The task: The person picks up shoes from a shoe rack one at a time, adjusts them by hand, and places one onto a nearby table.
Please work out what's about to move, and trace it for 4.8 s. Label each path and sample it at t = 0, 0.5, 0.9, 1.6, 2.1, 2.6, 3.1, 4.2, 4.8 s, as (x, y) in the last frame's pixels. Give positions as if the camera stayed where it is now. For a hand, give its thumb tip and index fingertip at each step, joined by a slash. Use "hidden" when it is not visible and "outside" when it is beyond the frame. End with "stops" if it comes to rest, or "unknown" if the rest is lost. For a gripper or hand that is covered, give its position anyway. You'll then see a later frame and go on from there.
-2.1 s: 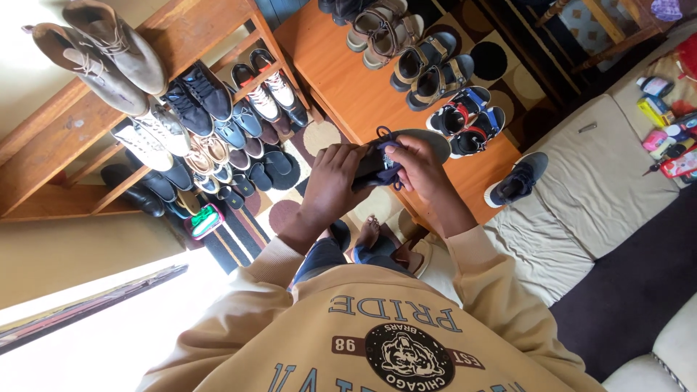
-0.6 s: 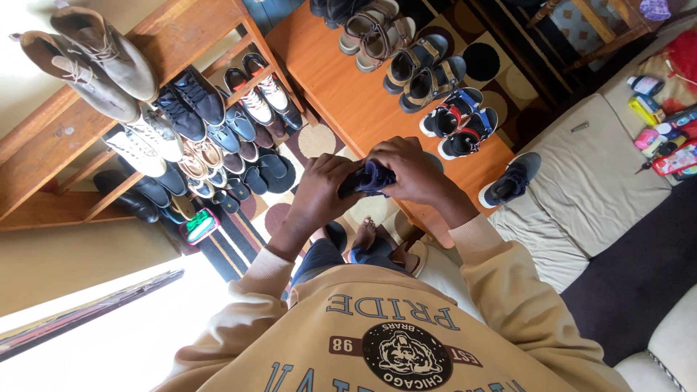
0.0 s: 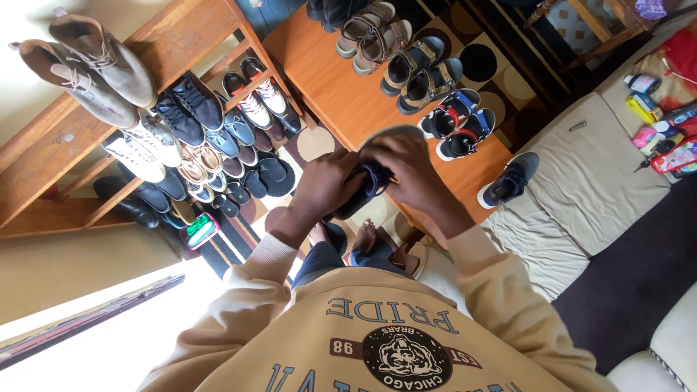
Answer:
navy and grey sneaker: (376, 170) (379, 159) (387, 159) (402, 151) (437, 168) (460, 181) (484, 171) (485, 158) (481, 161)
left hand: (361, 178)/(361, 161) (371, 180)/(363, 174) (377, 184)/(374, 161) (394, 175)/(395, 146) (427, 184)/(431, 164) (461, 188)/(453, 175) (479, 173)/(476, 171) (493, 152)/(488, 153) (494, 155)/(483, 152)
right hand: (380, 177)/(367, 154) (387, 178)/(397, 163) (397, 181)/(405, 170) (398, 202)/(405, 224) (422, 211)/(412, 214) (451, 214)/(444, 218) (482, 191)/(478, 198) (489, 166)/(482, 172) (485, 171)/(476, 175)

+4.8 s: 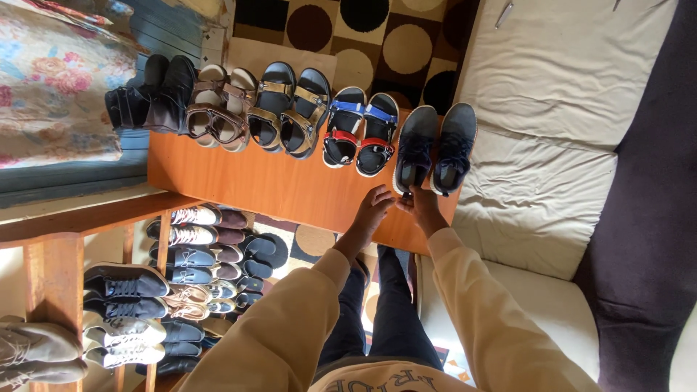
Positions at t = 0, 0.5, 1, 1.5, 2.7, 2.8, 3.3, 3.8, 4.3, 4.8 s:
left hand: (391, 198)/(385, 187) (366, 235)/(366, 216) (276, 326)/(281, 300) outside/(205, 382) outside outside outside outside outside outside
right hand: (412, 184)/(407, 189) (388, 211)/(382, 214) (329, 267)/(328, 269) (240, 352)/(241, 353) outside outside outside outside outside outside

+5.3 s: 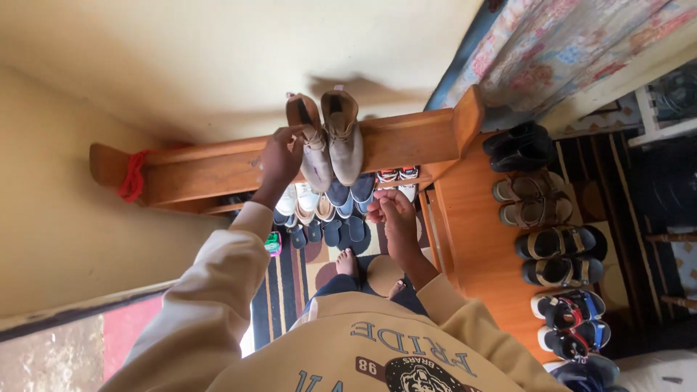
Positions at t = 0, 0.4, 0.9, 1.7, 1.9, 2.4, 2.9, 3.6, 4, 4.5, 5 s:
beige lace-up ankle boot: (311, 144) (313, 150) (304, 155) (370, 197) (386, 209) (406, 224) (409, 197) (421, 212) (427, 199) (430, 210) (427, 211)
left hand: (301, 138)/(300, 130) (309, 135)/(310, 135) (303, 139)/(306, 142) (340, 185)/(348, 188) (353, 200)/(366, 204) (375, 220)/(391, 218) (406, 225)/(414, 221) (432, 256)/(428, 258) (418, 240)/(425, 221) (418, 245)/(426, 245) (415, 246)/(420, 248)
right hand: (383, 199)/(376, 197) (381, 203)/(374, 202) (391, 208)/(385, 206) (406, 215)/(414, 168) (425, 225)/(420, 172) (441, 235)/(439, 192) (462, 217)/(465, 214) (469, 211)/(446, 211) (432, 247)/(441, 233) (436, 247)/(440, 241) (434, 238)/(440, 237)

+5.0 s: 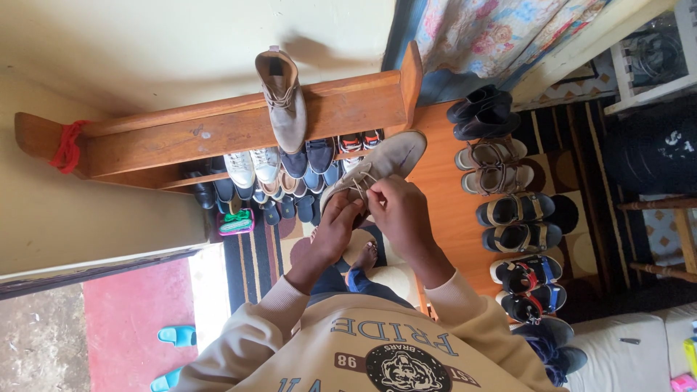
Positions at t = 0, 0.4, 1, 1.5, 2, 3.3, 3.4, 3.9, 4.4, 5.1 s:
beige lace-up ankle boot: (376, 172) (373, 176) (374, 174) (374, 171) (369, 168) (377, 181) (377, 182) (367, 187) (367, 185) (371, 193)
left hand: (357, 204)/(363, 206) (354, 201)/(362, 201) (354, 199)/(364, 190) (348, 192)/(362, 186) (349, 186)/(353, 194) (352, 212)/(366, 195) (357, 218)/(367, 195) (360, 214)/(367, 201) (359, 218)/(370, 200) (363, 228)/(381, 199)
right hand: (369, 193)/(376, 192) (382, 187)/(384, 180) (386, 186)/(392, 178) (383, 202)/(382, 202) (366, 210)/(371, 209) (370, 196)/(370, 191) (366, 198)/(368, 189) (367, 201)/(369, 197) (359, 216)/(372, 212) (387, 211)/(385, 206)

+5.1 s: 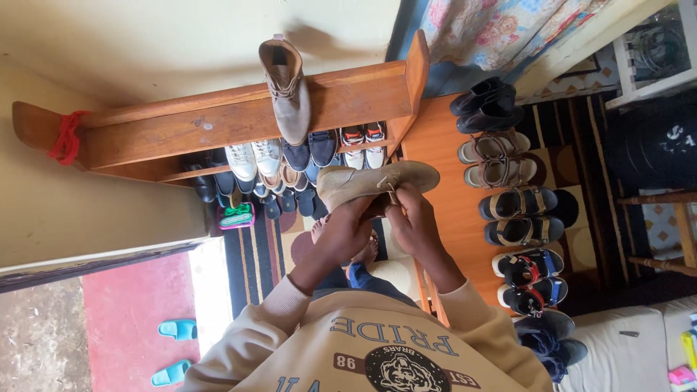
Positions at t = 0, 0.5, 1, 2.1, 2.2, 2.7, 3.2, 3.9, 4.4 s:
beige lace-up ankle boot: (375, 186) (377, 205) (390, 204) (409, 195) (414, 196) (427, 206) (423, 193) (443, 193) (471, 187)
left hand: (366, 221)/(384, 191) (362, 221)/(366, 223) (378, 223)/(369, 210) (390, 246)/(398, 242) (397, 248)/(402, 245) (416, 208)/(417, 214) (403, 195)/(406, 199) (433, 204)/(434, 205) (458, 191)/(459, 200)
right hand: (391, 204)/(389, 199) (403, 195)/(413, 206) (426, 175)/(424, 179) (409, 226)/(404, 224) (413, 232)/(408, 228) (415, 227)/(418, 232) (392, 215)/(401, 222) (436, 208)/(440, 208) (450, 215)/(454, 211)

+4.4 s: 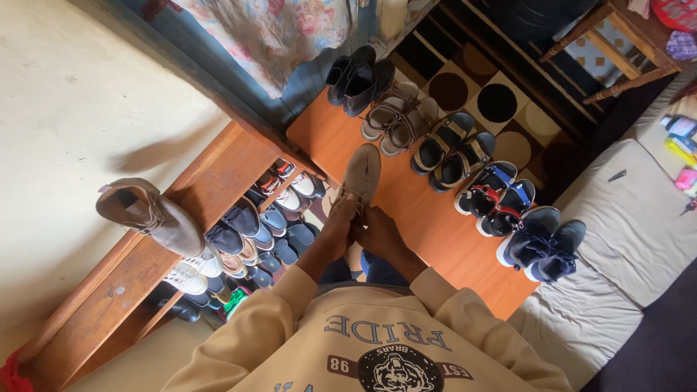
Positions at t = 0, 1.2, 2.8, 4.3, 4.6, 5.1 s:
beige lace-up ankle boot: (356, 187) (343, 134) (344, 142) (332, 139) stops
left hand: (349, 198)/(359, 202) (340, 132)/(343, 138) (340, 161)/(341, 152) (319, 186)/(329, 188) (295, 202)/(306, 199) (235, 239)/(245, 232)
right hand: (351, 226)/(355, 218) (351, 153)/(353, 150) (355, 154)/(357, 153) (357, 154)/(343, 164) (338, 167)/(325, 176) (267, 189)/(262, 198)

